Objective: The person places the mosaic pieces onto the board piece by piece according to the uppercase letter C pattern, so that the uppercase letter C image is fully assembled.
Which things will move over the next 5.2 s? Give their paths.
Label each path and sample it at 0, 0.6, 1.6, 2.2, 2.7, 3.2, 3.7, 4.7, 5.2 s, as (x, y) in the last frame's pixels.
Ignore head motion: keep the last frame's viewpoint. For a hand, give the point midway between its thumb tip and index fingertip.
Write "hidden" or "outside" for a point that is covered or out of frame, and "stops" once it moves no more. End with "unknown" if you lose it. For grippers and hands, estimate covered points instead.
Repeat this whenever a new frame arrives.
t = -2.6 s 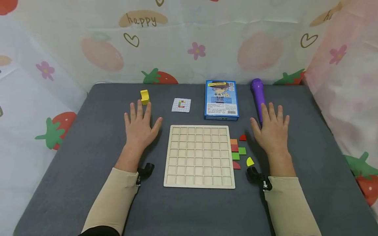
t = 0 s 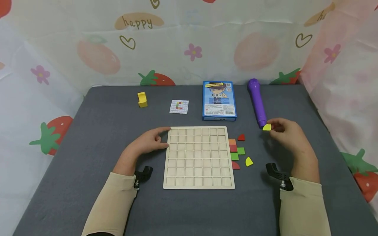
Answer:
yellow quarter-circle tile: (267, 128) (247, 123) (231, 117) (227, 118) (222, 123) (221, 124) (212, 133) (205, 139) (205, 138)
right hand: (261, 126) (242, 122) (225, 115) (221, 117) (215, 121) (214, 121) (208, 128) (203, 140) (203, 140)

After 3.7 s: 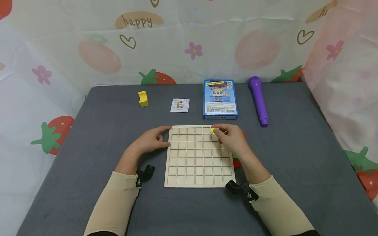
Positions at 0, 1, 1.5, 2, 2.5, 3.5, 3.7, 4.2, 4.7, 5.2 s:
yellow quarter-circle tile: (213, 132) (206, 138) stops
right hand: (209, 127) (204, 138) (204, 138) (220, 126) (236, 128) (238, 135) (238, 135) (231, 142) (230, 145) (229, 141)

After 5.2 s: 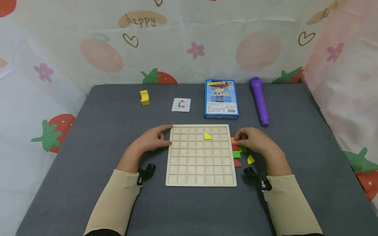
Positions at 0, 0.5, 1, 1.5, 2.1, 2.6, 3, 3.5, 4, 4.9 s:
red square tile: (235, 147) (234, 143) (235, 141) (234, 134) (211, 131) (200, 140) stops
orange square tile: (233, 140) (233, 136) (233, 134) hidden hidden (234, 132) stops
right hand: (230, 141) (230, 143) (231, 141) (229, 136) (209, 132) (198, 139) (198, 139) (205, 133) (224, 128) (243, 148)

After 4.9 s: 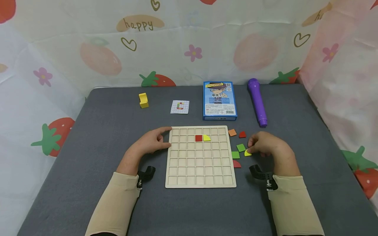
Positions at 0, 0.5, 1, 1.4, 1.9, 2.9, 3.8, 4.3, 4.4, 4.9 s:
yellow quarter-circle tile: (248, 153) (246, 145) (232, 130) (205, 132) (191, 141) stops
green square tile: (241, 147) (241, 147) (241, 147) (241, 147) (241, 147) (241, 147) (241, 147) (239, 145) (239, 145) (235, 134)
right hand: (242, 148) (241, 143) (231, 132) (204, 133) (191, 140) (191, 139) (223, 124) (233, 143) (234, 144) (231, 134)

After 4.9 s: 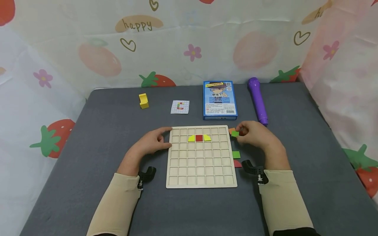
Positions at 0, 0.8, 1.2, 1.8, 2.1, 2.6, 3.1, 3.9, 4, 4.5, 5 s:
green square tile: (235, 134) (201, 141) (192, 150) (191, 146) stops
green square tile: (236, 155) (236, 155) (236, 155) (236, 155) (236, 155) (236, 155) (236, 153) (223, 137) (219, 138) (193, 155) (190, 154)
right hand: (232, 134) (202, 141) (192, 149) (190, 145) (197, 141) (223, 144) (233, 151) (221, 138) (217, 138) (193, 153) (191, 153)

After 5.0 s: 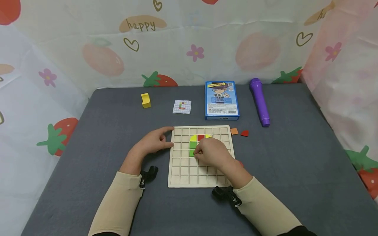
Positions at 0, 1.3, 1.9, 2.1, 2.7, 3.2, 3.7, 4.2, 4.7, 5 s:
red quarter-circle tile: (245, 133) (246, 131) (245, 131) (244, 130) (217, 132) (196, 159) stops
right hand: (193, 153) (238, 132) (239, 131) (239, 130) (214, 133) (194, 158) (192, 162) (203, 143) (231, 127) (229, 130)

